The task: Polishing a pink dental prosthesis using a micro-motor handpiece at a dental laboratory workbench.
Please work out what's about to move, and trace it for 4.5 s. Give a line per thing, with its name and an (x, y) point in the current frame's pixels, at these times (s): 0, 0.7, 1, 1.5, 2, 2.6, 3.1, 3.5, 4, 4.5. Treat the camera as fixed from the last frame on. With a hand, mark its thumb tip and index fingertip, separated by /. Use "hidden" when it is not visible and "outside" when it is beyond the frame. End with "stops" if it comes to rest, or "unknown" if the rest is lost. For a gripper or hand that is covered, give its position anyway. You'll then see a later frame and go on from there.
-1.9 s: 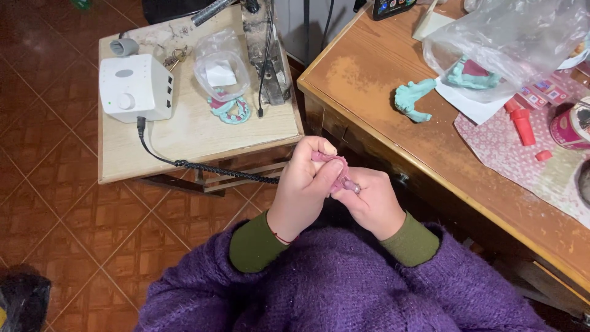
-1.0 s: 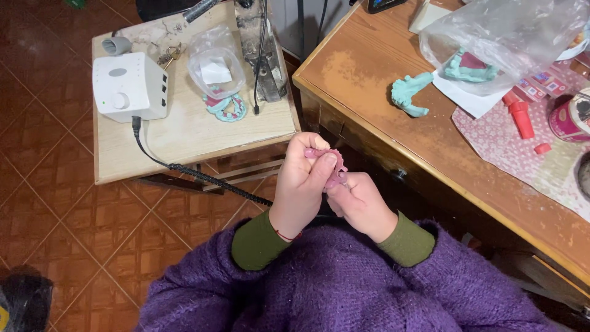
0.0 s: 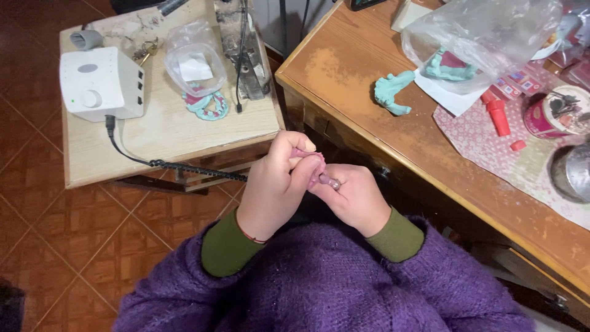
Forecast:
pink dental prosthesis: (314, 162) (313, 167) (315, 166) (314, 161) (326, 165) (323, 182) (322, 184) (324, 184) (329, 179) (330, 178)
micro-motor handpiece: (336, 184) (334, 185) (334, 185) (345, 184) (350, 180) (343, 187) (343, 186) (343, 186) (346, 190) (347, 185)
left hand: (316, 157)/(307, 150) (314, 160)/(304, 153) (313, 161)/(305, 153) (310, 158)/(300, 151) (320, 166)/(322, 154) (313, 176)/(315, 166) (312, 177)/(316, 167) (313, 177)/(318, 166) (315, 172)/(320, 162) (319, 172)/(323, 163)
right hand: (310, 185)/(312, 183) (310, 186)/(315, 183) (309, 185)/(310, 183) (320, 189)/(317, 184) (325, 180)/(335, 187) (325, 202)/(330, 191) (322, 203)/(330, 192) (321, 205)/(331, 192) (324, 200)/(339, 192) (327, 194)/(339, 191)

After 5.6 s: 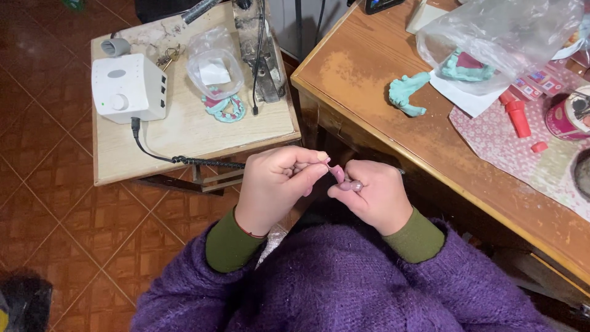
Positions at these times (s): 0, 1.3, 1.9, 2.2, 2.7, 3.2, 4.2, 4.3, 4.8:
pink dental prosthesis: (335, 172) (324, 168) (316, 169) (319, 173) (327, 174) (324, 180) (315, 174) (316, 173) (326, 178)
micro-motor handpiece: (357, 186) (352, 181) (347, 175) (346, 184) (352, 183) (350, 180) (364, 180) (365, 180) (353, 183)
left hand: (322, 165)/(325, 157) (312, 163)/(310, 153) (305, 164)/(301, 155) (304, 167)/(308, 160) (312, 169)/(316, 162) (308, 174)/(315, 164) (309, 174)/(304, 169) (308, 173)/(298, 164) (315, 172)/(305, 162)
right hand: (328, 190)/(354, 188) (323, 183)/(356, 185) (316, 181)/(351, 180) (314, 191)/(348, 185) (329, 182)/(351, 184) (320, 185)/(349, 183) (334, 180)/(344, 169) (337, 178)/(343, 166) (332, 184)/(330, 176)

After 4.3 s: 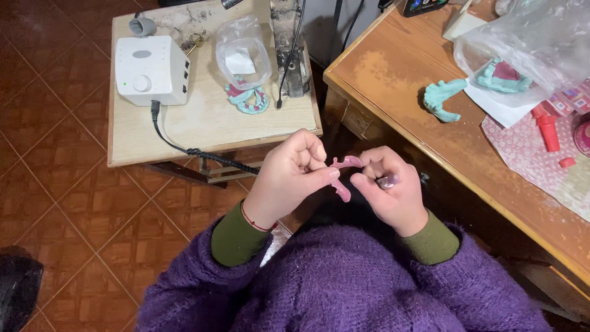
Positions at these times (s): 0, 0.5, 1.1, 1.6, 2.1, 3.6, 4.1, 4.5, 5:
pink dental prosthesis: (339, 172) (350, 177) (356, 180) (352, 177) (336, 182) (323, 214) (326, 211) (339, 179) (348, 187)
micro-motor handpiece: (385, 183) (372, 185) (378, 175) (375, 174) (364, 176) (346, 198) (345, 198) (364, 190) (366, 196)
left hand: (332, 170)/(322, 160) (340, 170)/(330, 159) (347, 176)/(332, 167) (344, 170)/(329, 164) (330, 177)/(318, 167) (322, 209)/(313, 186) (327, 209)/(320, 186) (332, 178)/(320, 162) (337, 182)/(326, 175)
right hand: (356, 179)/(363, 167) (351, 184)/(348, 175) (360, 175)/(371, 183) (354, 170)/(355, 174) (342, 178)/(367, 182) (334, 238)/(347, 196) (328, 226)/(352, 195) (342, 212)/(364, 194) (337, 202)/(357, 194)

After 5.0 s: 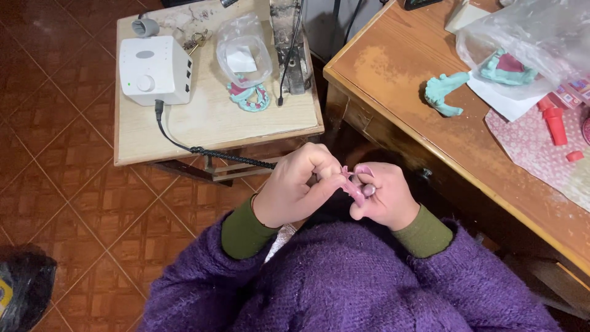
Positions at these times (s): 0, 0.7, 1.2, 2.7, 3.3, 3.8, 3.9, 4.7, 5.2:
pink dental prosthesis: (351, 183) (238, 121) (239, 116) stops
micro-motor handpiece: (369, 191) (366, 164) (381, 158) (301, 170) (202, 100) stops
left hand: (340, 177)/(328, 170) (236, 119)/(226, 119) (199, 95)/(151, 66) (324, 195)/(280, 130) (215, 119)/(174, 90) (228, 110)/(223, 95) (302, 155)/(304, 144) (253, 329)/outside (301, 212)/(295, 201)
right hand: (341, 198)/(361, 189) (342, 169)/(361, 170) (357, 159)/(370, 167) (277, 162)/(288, 138) (338, 179)/(338, 152) (318, 188)/(307, 151) (289, 210)/(262, 169) (354, 205)/(349, 195) (344, 196)/(340, 194)

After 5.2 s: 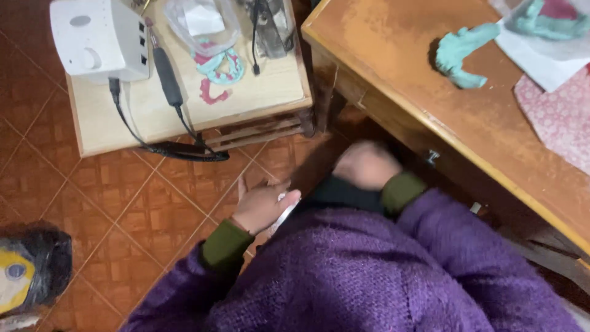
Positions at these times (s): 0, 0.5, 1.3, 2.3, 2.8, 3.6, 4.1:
pink dental prosthesis: (212, 93) (212, 93) (212, 93) (212, 94) (281, 78) (470, 34) (475, 66)
teal dental cast: (458, 54) (458, 54) (458, 54) (458, 54) (458, 54) (458, 54) (478, 68)
left hand: (297, 195)/(292, 180) (322, 196)/(294, 189) (326, 217)/(342, 194) (214, 105)/(220, 94) (248, 80)/(238, 65) (443, 55)/(503, 27) (480, 96)/(524, 38)
right hand: (347, 170)/(343, 168) (419, 317)/(388, 302) (377, 221)/(354, 212) (441, 209)/(446, 212) (467, 247)/(472, 237) (560, 220)/(574, 200) (533, 95)/(576, 45)

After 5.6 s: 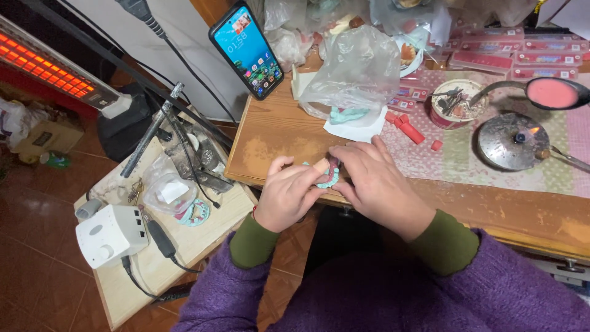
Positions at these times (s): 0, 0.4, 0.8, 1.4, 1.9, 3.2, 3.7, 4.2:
pink dental prosthesis: (332, 166) (332, 166) (332, 148) (331, 122) (331, 102) stops
teal dental cast: (327, 175) (325, 174) (307, 134) (312, 115) (325, 103) stops
left hand: (325, 190)/(323, 165) (326, 189)/(330, 167) (310, 144)/(308, 125) (319, 128)/(323, 110) (338, 180)/(337, 146) unknown
right hand: (336, 187)/(334, 151) (337, 186)/(336, 151) (339, 186)/(344, 155) (331, 220)/(320, 177) (400, 224)/(414, 176) outside outside outside

